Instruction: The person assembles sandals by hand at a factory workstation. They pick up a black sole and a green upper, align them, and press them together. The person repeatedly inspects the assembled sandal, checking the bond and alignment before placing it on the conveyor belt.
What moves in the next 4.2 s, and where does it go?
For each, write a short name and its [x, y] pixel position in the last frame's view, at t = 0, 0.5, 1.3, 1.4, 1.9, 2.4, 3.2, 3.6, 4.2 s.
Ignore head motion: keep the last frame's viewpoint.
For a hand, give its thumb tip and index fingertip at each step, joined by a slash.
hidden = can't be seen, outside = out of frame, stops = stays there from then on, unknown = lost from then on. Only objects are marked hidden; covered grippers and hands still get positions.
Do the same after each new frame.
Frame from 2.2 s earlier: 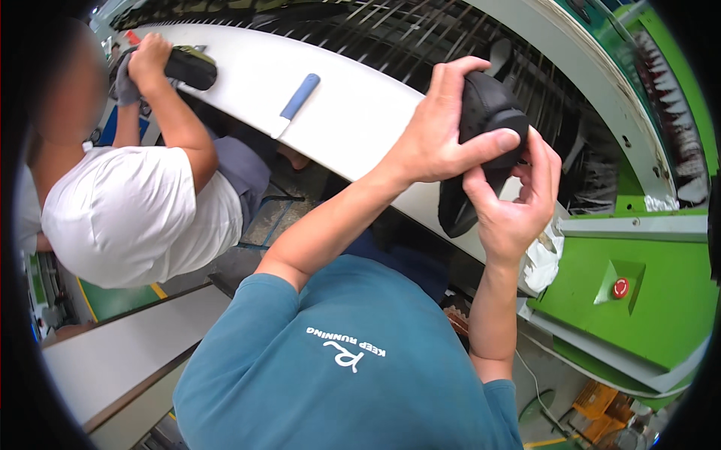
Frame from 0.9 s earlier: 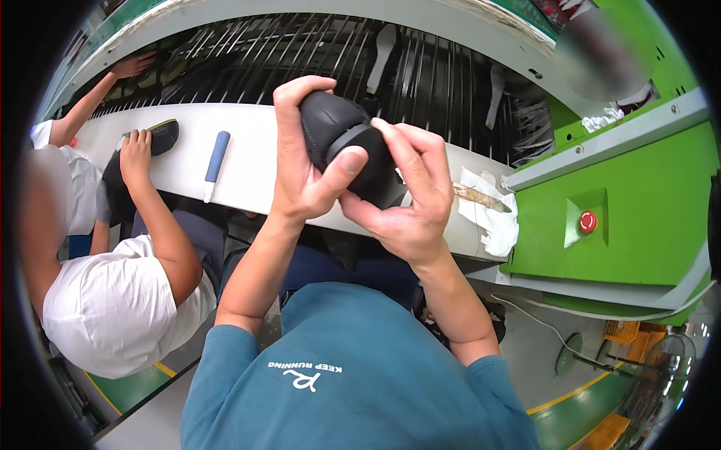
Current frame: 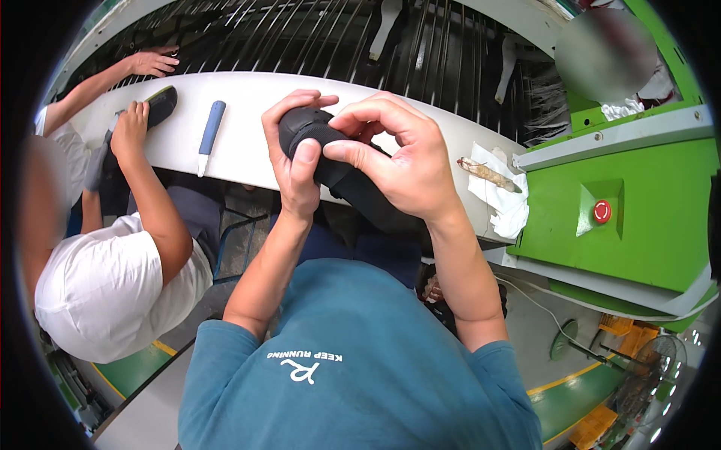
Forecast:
black dotted shoe on a green last: [347, 171] [336, 168] [333, 144] [333, 139] [339, 139] [350, 141] [320, 127] [333, 128] [350, 131]
left hand: [312, 141]/[302, 93] [323, 140]/[317, 91] [316, 104]/[305, 62] [318, 101]/[305, 60] [326, 99]/[311, 62] [350, 95]/[328, 56] [272, 67]/[270, 53] [306, 69]/[293, 44] [342, 86]/[320, 44]
right hand: [332, 152]/[341, 127] [332, 156]/[342, 133] [331, 119]/[336, 96] [332, 114]/[336, 91] [396, 110]/[395, 98] [417, 134]/[411, 129] [405, 148]/[402, 143] [349, 110]/[335, 72] [367, 130]/[354, 94]

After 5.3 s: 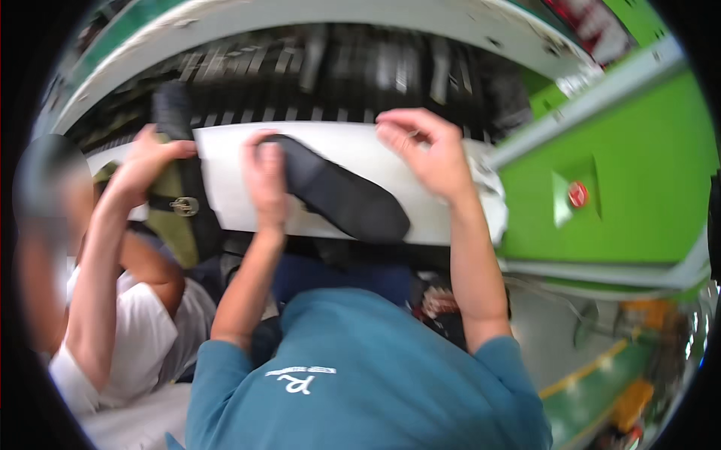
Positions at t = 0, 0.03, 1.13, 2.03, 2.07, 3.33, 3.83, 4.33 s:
black dotted shoe on a green last: [336, 191] [332, 195] [328, 164] [332, 179] [331, 179] [355, 207] [321, 195] [313, 202]
knife with a beige tape-wrapped handle: [448, 199] [448, 199] [506, 93] [476, 187] [477, 188] [483, 195] stops
left hand: [273, 150]/[281, 130] [257, 152]/[272, 139] [232, 155]/[253, 137] [270, 138]/[271, 120] [277, 140]/[274, 116] [287, 164]/[299, 146] [252, 181]/[256, 161] [256, 201]/[251, 176]
right hand: [394, 136]/[394, 114] [413, 134]/[414, 119] [531, 49]/[507, 58] [471, 189]/[484, 166] [466, 186]/[479, 161] [377, 202]/[393, 172] [427, 181]/[426, 168] [331, 212]/[338, 197]

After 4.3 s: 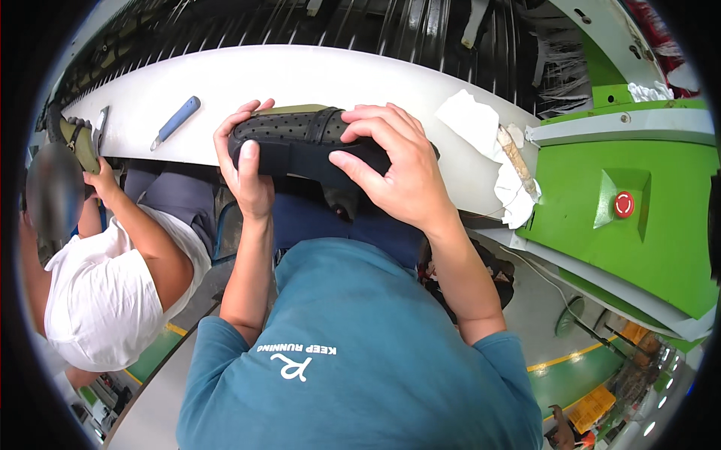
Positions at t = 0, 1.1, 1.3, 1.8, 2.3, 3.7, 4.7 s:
black dotted shoe on a green last: [321, 144] [321, 144] [318, 144] [331, 138] [346, 122] [366, 133] [364, 130]
left hand: [250, 141]/[246, 110] [277, 139]/[246, 110] [276, 139]/[247, 112] [281, 113]/[253, 89] [348, 177]/[314, 129] [329, 184]/[319, 134] [321, 173]/[317, 140]
right hand: [343, 157]/[354, 140] [335, 151]/[359, 138] [348, 146]/[370, 118] [371, 133]/[375, 108] [361, 150]/[420, 102] [339, 174]/[346, 154] [368, 159]/[381, 140]

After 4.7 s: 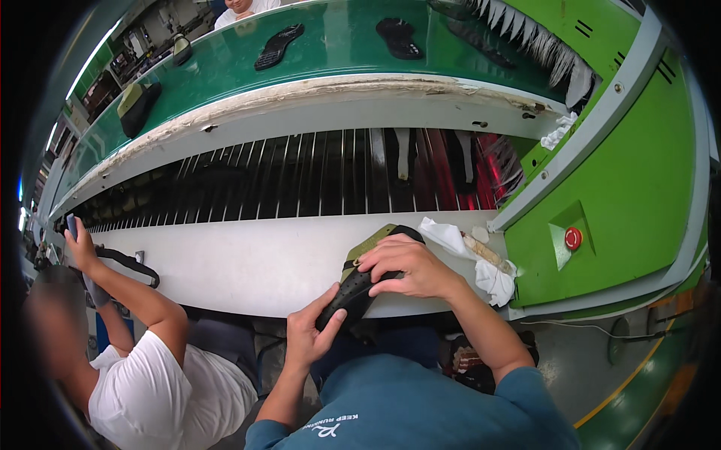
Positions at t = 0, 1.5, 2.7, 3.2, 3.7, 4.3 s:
black dotted shoe on a green last: [366, 276] [378, 276] [424, 253] [393, 244] [392, 205] [398, 236]
left hand: [343, 312]/[335, 289] [368, 307]/[346, 288] [272, 172]/[247, 126] [362, 179]/[373, 148] [371, 119]/[392, 114] [389, 166]/[397, 149]
right hand: [374, 295]/[379, 279] [391, 298]/[394, 240] [452, 301]/[509, 232] [395, 352]/[434, 282] [387, 300]/[435, 243] [389, 337]/[426, 267]

